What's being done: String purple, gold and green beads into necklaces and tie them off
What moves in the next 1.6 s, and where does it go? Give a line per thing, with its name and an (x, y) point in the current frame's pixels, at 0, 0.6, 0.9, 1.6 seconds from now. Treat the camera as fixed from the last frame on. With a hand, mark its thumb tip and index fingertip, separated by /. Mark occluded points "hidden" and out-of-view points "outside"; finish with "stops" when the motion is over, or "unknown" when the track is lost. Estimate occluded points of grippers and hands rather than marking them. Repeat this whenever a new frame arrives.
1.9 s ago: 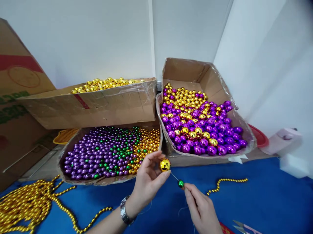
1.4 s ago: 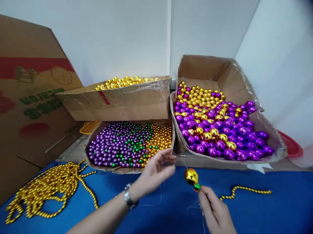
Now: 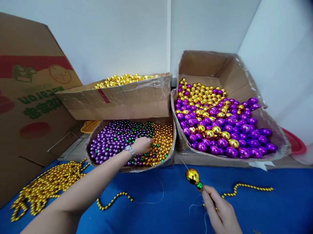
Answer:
needle with thread: (184, 164) (175, 161) stops
small green bead: (200, 186) (192, 181) (192, 181) (191, 184)
large gold bead: (192, 176) (183, 171) stops
left hand: (151, 149)/(151, 147) (168, 146)/(171, 149) (169, 148)/(171, 151) (169, 152)/(168, 152)
right hand: (204, 195)/(199, 189) (200, 191)/(193, 186) (199, 192)/(193, 187) (199, 196)/(192, 189)

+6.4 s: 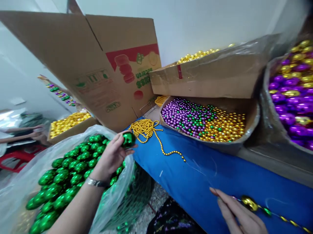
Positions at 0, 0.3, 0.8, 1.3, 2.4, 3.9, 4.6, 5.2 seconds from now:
needle with thread: (207, 183) (206, 171) (217, 173) (225, 180) (224, 180) (224, 180) (227, 183) (230, 183)
large green bead: (128, 140) (182, 145) (202, 147) (215, 159) (214, 159) (214, 159) (218, 161) (221, 166)
left hand: (127, 138)/(131, 133) (178, 138)/(187, 142) (208, 152)/(204, 139) (218, 165)/(216, 146) (216, 165)/(214, 149) (212, 163)/(216, 148) (217, 165)/(219, 150) (222, 172)/(223, 155)
right hand: (219, 207)/(212, 191) (230, 207)/(221, 191) (241, 204)/(229, 188) (239, 200)/(229, 188) (236, 197)/(227, 187) (235, 196)/(226, 186) (238, 200)/(229, 188) (236, 196)/(228, 185)

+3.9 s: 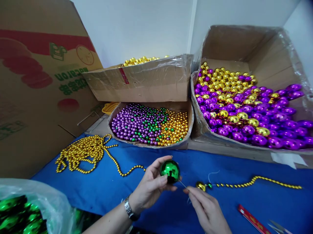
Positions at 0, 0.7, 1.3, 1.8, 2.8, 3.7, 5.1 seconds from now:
needle with thread: (182, 184) (185, 186) (187, 186) (186, 159) (184, 154) (182, 158) (226, 154)
large gold bead: (201, 187) (201, 187) (201, 187) hidden hidden hidden (211, 193)
small purple bead: hidden hidden hidden (193, 192) (195, 192) (195, 191) (212, 186)
large green bead: (170, 172) (173, 174) (177, 177) (194, 176) (194, 171) (192, 173) (217, 176)
small gold bead: hidden hidden hidden hidden (174, 135) (177, 146) hidden
left hand: (169, 178)/(170, 158) (173, 180)/(173, 159) (178, 184)/(177, 163) (166, 139)/(169, 135) (173, 134)/(177, 133) (177, 144)/(178, 143) (242, 120)/(242, 111)
right hand: (192, 197)/(185, 191) (195, 199)/(187, 191) (193, 197)/(186, 189) (202, 190)/(196, 193) (208, 188)/(198, 186) (205, 193)/(197, 187) (226, 171)/(213, 168)

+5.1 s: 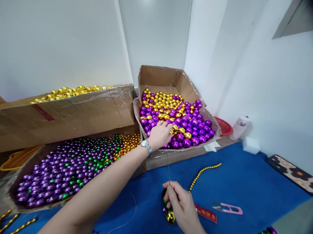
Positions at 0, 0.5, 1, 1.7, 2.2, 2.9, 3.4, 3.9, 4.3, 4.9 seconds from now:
needle with thread: (169, 169) (174, 169) (178, 158) (153, 178) (150, 184) (152, 190) (151, 196) (145, 183) (145, 180) (144, 180)
small gold bead: hidden hidden hidden hidden (170, 192) (172, 192) (173, 193) (173, 195) (172, 194) (164, 191)
large purple bead: hidden hidden hidden (135, 161) (131, 169) (136, 179) (135, 187) (156, 195) (154, 192) (154, 190)
left hand: (173, 135)/(172, 128) (174, 144)/(169, 138) (172, 146)/(170, 141) (134, 161)/(136, 153) (134, 173)/(136, 162) (136, 181)/(137, 169) (139, 191)/(134, 173) (126, 159)/(126, 157) (130, 152)/(132, 152) (128, 166)/(132, 167)
right hand: (169, 187)/(162, 189) (173, 188)/(167, 188) (176, 179)/(170, 180) (166, 200)/(160, 197) (166, 204)/(159, 201) (164, 205)/(157, 201) (163, 209)/(156, 206) (165, 207)/(160, 205) (163, 205)/(158, 204) (162, 204)/(157, 205)

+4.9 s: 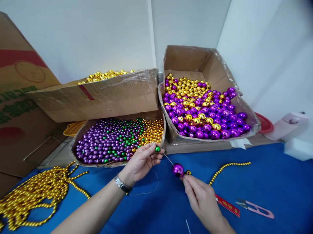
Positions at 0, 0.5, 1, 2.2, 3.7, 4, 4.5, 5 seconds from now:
needle with thread: (169, 159) (169, 161) (171, 153) (194, 147) (173, 159) (173, 160) (173, 150) (171, 151)
large gold bead: hidden hidden hidden (202, 192) hidden hidden (192, 196) (193, 198)
large green bead: (190, 176) (190, 175) hidden (198, 177) (192, 174) (188, 179) (181, 179) (180, 183)
small gold bead: (188, 173) (197, 175) hidden hidden (198, 175) (193, 176) (184, 178) (175, 180)
large purple bead: (178, 170) (179, 172) (184, 167) (203, 165) (182, 169) (182, 171) (187, 173) (187, 174)
small green bead: (157, 150) (159, 151) (175, 157) (199, 156) (176, 161) (176, 164) (183, 166) (182, 166)
large gold bead: hidden hidden hidden (197, 119) (170, 152) (169, 155) (178, 157) (176, 158)
left hand: (156, 145)/(160, 146) (159, 148)/(164, 146) (175, 143)/(177, 136) (201, 118)/(201, 116) (168, 152)/(170, 146) (167, 155)/(169, 148) (148, 141)/(151, 138) (134, 150)/(137, 150)
right hand: (187, 183)/(181, 183) (189, 183)/(183, 182) (193, 179)/(186, 179) (208, 178)/(201, 174) (190, 181)/(184, 178) (190, 179)/(186, 171) (193, 179)/(190, 166) (194, 180)/(190, 167)

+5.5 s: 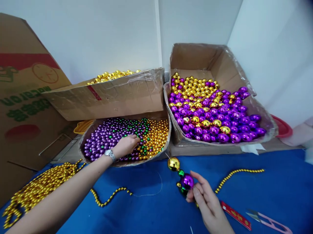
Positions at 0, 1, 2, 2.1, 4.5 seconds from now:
needle with thread: (168, 155) (163, 158) (176, 146) (172, 142) (152, 175)
large green bead: (183, 189) (183, 190) (190, 195) (191, 193) hidden
large gold bead: (174, 164) (169, 164) (180, 171) (180, 171) hidden
left hand: (141, 144)/(142, 146) (158, 151)/(158, 150) (175, 137)/(174, 139) (169, 131)/(169, 132) outside
right hand: (197, 187)/(192, 173) (196, 189)/(191, 174) (182, 163)/(174, 159) (181, 162)/(174, 163) (161, 193)/(159, 192)

